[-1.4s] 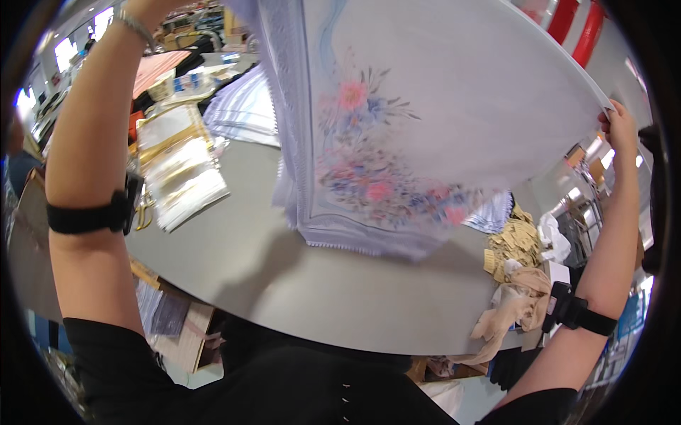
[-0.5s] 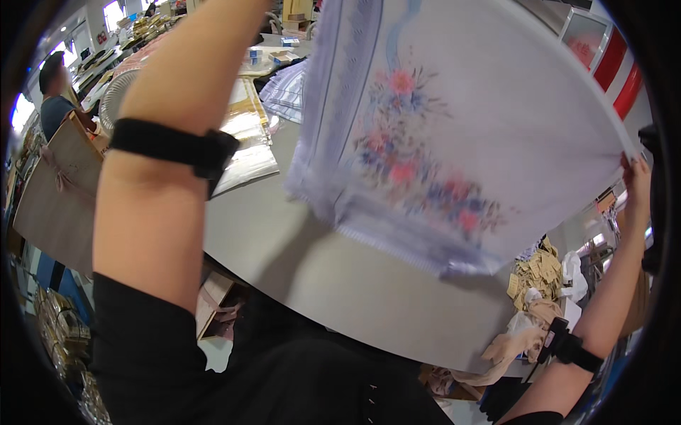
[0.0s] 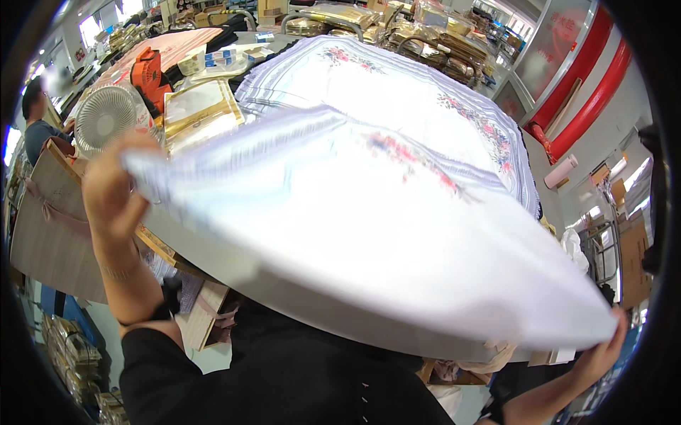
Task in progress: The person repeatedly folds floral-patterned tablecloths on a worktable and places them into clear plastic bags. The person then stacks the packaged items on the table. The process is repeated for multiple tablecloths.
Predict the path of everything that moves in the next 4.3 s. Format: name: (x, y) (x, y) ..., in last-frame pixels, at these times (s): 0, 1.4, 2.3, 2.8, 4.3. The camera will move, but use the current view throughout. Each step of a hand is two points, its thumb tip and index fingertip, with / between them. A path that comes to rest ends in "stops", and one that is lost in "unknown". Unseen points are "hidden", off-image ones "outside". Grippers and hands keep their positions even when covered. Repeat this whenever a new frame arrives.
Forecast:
white floral tablecloth with lavender border: (367, 228) (395, 100) (381, 262) (379, 259) (385, 256)
left hand: (151, 180)/(151, 156) (100, 74)/(118, 43) (283, 219)/(278, 217) (275, 286)/(276, 251) (312, 208)/(311, 190)

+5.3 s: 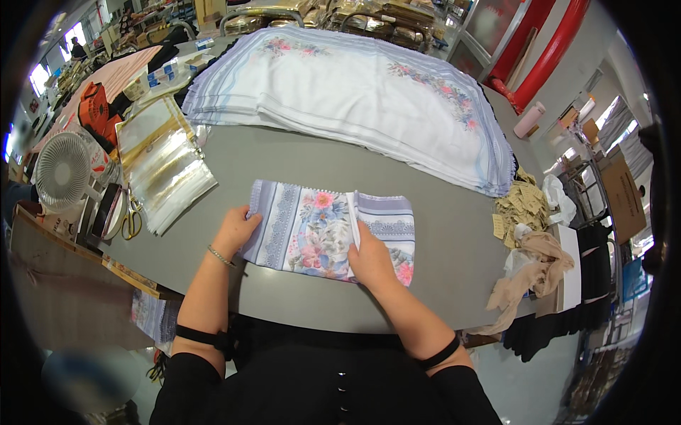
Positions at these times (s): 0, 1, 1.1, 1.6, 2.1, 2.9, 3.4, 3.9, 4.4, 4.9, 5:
white floral tablecloth with lavender border: (330, 234) (372, 241) (376, 247) (408, 256) (407, 256) (406, 257) (410, 263) (381, 270) (362, 283) (402, 273) (400, 272)
clear plastic bag: hidden hidden hidden hidden hidden (181, 183) (210, 186) (326, 222) (333, 222) (365, 226) (378, 214)
left hand: (259, 215)/(255, 216) (372, 235)/(383, 223) (381, 245)/(389, 227) (377, 279)/(382, 242) (383, 287)/(383, 242) (179, 195)/(181, 193) (230, 223)/(229, 220) (308, 281)/(305, 276) (331, 247)/(337, 234) (378, 283)/(380, 268) (384, 287)/(381, 264)
right hand: (351, 246)/(359, 220) (400, 257)/(399, 252) (410, 257)/(409, 251) (392, 236)/(390, 219) (389, 240)/(387, 219) (397, 255)/(403, 228) (402, 261)/(410, 234) (372, 266)/(371, 237) (353, 282)/(341, 256) (395, 257)/(401, 234) (388, 255)/(396, 232)

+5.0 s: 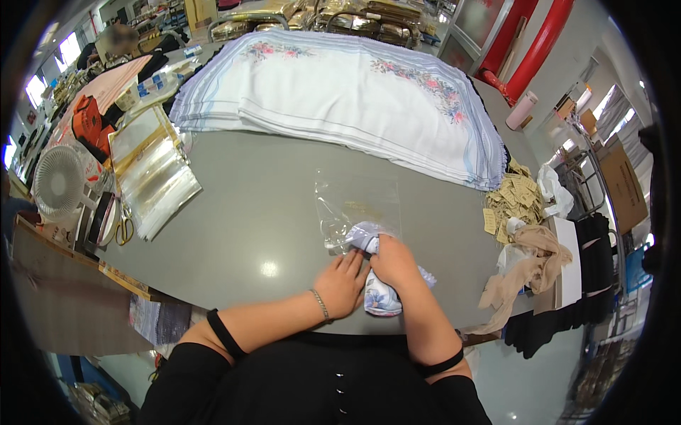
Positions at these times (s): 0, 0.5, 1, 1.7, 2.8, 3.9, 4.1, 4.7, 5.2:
white floral tablecloth with lavender border: (385, 271) (366, 253) (354, 241) (350, 274) (333, 253) (328, 250) (319, 252) (292, 260) (245, 287)
clear plastic bag: (359, 212) (365, 224) (352, 238) (350, 272) (333, 253) (328, 250) (319, 252) (292, 260) (245, 287)
left hand: (367, 287)/(364, 263) (364, 311)/(368, 294) (367, 334)/(369, 301) (350, 264)/(355, 235) (356, 272)/(362, 240) (365, 272)/(368, 241) unknown
right hand: (372, 254)/(380, 230) (355, 297)/(360, 267) (348, 275)/(336, 248) (359, 321)/(350, 299) (346, 303)/(365, 255) (347, 321)/(344, 316) (365, 297)/(364, 291) (306, 244)/(309, 212) (265, 273)/(263, 240)

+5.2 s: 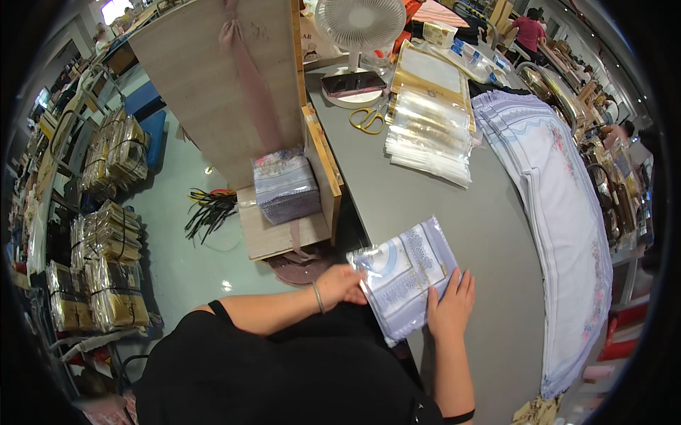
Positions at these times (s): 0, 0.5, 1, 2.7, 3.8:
white floral tablecloth with lavender border: (404, 278) (374, 266) (279, 178) (311, 170) (311, 170)
clear plastic bag: (404, 278) (374, 266) (279, 178) (311, 170) (311, 170)
white floral tablecloth with lavender border: (559, 207) (559, 207) (559, 207) (561, 223) (587, 274)
left hand: (363, 271)/(371, 278) (349, 279)/(349, 272) (256, 175)/(258, 173) (523, 203)/(529, 197) (500, 297)/(508, 308)
right hand: (431, 290)/(457, 271) (405, 309)/(418, 284) (445, 303)/(456, 285) (574, 252)/(575, 248) unknown

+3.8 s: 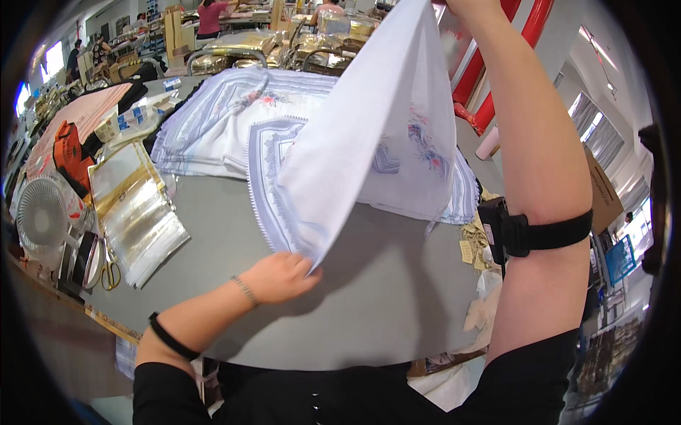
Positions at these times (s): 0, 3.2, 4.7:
white floral tablecloth with lavender border: (362, 143) (364, 295) (335, 305)
right hand: outside (626, 237)/(625, 216) (425, 364)/(424, 347)

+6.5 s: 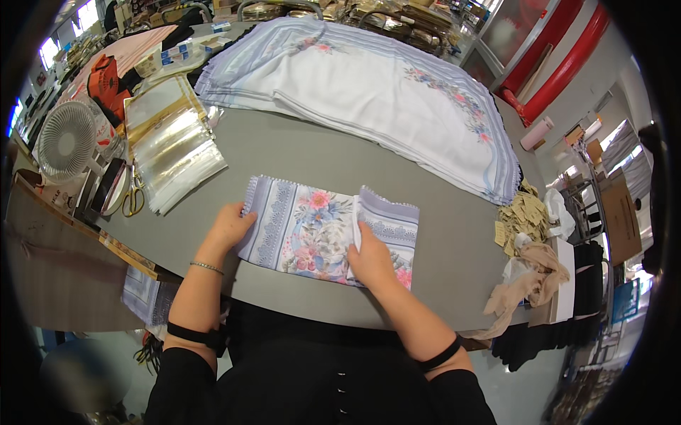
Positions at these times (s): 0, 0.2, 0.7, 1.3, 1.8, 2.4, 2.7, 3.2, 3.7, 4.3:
white floral tablecloth with lavender border: (330, 234) (325, 233) (367, 237) (380, 261) (397, 262) (401, 256) (406, 256) (379, 258) (361, 265) (396, 262)
clear plastic bag: hidden hidden hidden hidden hidden (184, 161) (222, 162) (340, 211) (331, 219) (369, 218)
left hand: (254, 214)/(249, 214) (253, 214)/(251, 211) (390, 247)/(392, 234) (372, 263)/(378, 242) (370, 276)/(379, 230) (178, 178)/(178, 175) (227, 198)/(227, 198) (333, 255)/(330, 250) (346, 252)/(344, 241) (374, 286)/(377, 273)
right hand: (352, 246)/(364, 221) (334, 252)/(340, 229) (390, 247)/(383, 246) (418, 248)/(419, 237) (370, 255)/(381, 228) (391, 258)/(396, 230) (399, 257)/(405, 232) (371, 250)/(377, 232) (354, 266)/(357, 238) (392, 253)/(399, 236)

